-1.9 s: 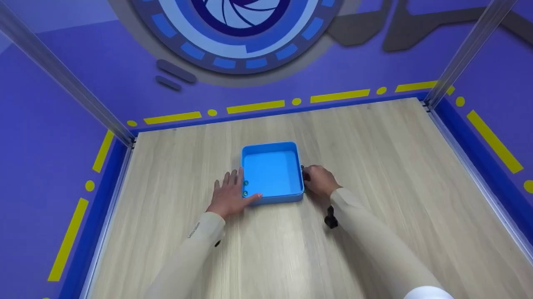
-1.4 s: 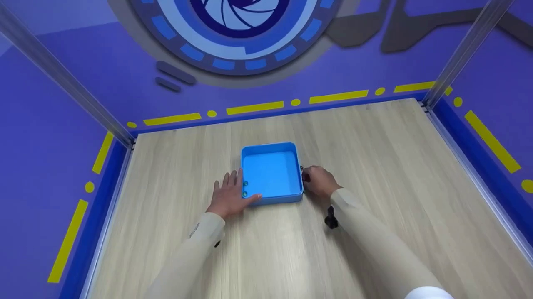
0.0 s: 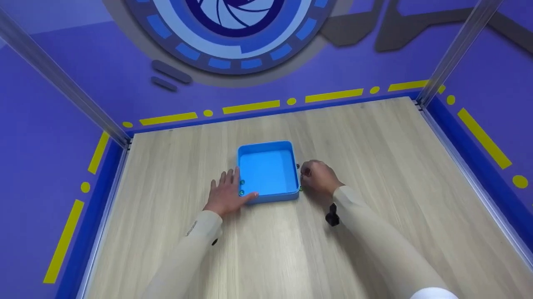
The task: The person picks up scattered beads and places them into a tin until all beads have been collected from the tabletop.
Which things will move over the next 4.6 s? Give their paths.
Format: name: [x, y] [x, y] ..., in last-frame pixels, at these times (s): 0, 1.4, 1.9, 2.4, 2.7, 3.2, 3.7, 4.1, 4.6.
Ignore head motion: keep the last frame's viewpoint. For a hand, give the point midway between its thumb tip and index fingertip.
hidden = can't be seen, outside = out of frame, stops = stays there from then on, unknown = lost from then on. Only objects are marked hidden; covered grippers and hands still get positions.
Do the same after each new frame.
dark blue glass bead: [303, 175] [298, 169] [291, 168] [284, 169] [282, 169] [277, 171] [274, 172] [272, 174] [271, 176]
right hand: [306, 179] [300, 170] [293, 171] [286, 173] [284, 174] [280, 175] [276, 177] [274, 178] [272, 179]

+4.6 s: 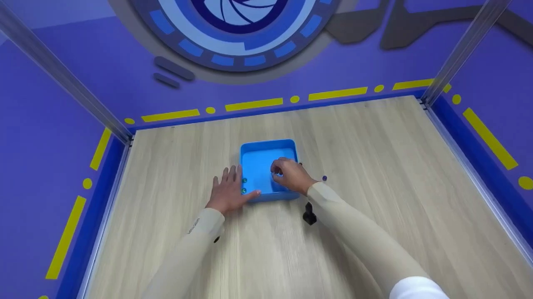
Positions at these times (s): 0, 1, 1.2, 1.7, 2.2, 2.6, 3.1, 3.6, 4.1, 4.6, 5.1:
dark blue glass bead: [273, 174] hidden hidden hidden hidden hidden hidden hidden [257, 184] stops
right hand: [275, 178] [268, 182] [268, 183] [268, 186] [268, 186] [268, 186] [268, 187] [268, 186] [271, 183] [272, 181] [274, 179]

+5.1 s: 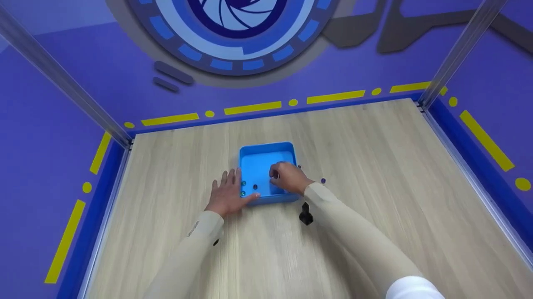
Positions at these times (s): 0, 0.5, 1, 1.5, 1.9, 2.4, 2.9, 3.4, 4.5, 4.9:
right hand: [273, 182] [276, 180] [281, 177] [284, 176] [287, 174] [291, 172] [296, 170] [300, 169] [306, 172] [304, 172]

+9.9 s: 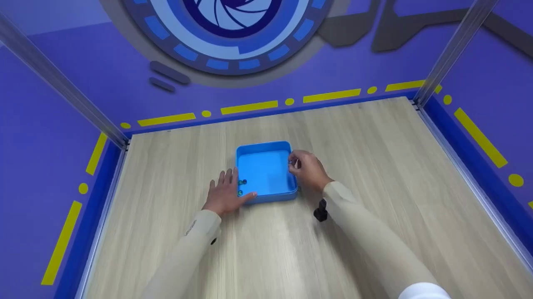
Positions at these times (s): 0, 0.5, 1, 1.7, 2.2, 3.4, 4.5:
dark amber glass bead: [290, 164] [285, 164] [282, 165] [278, 166] [275, 168] [270, 176] [265, 183]
right hand: [292, 167] [288, 169] [284, 170] [281, 171] [277, 173] [271, 179] [266, 187]

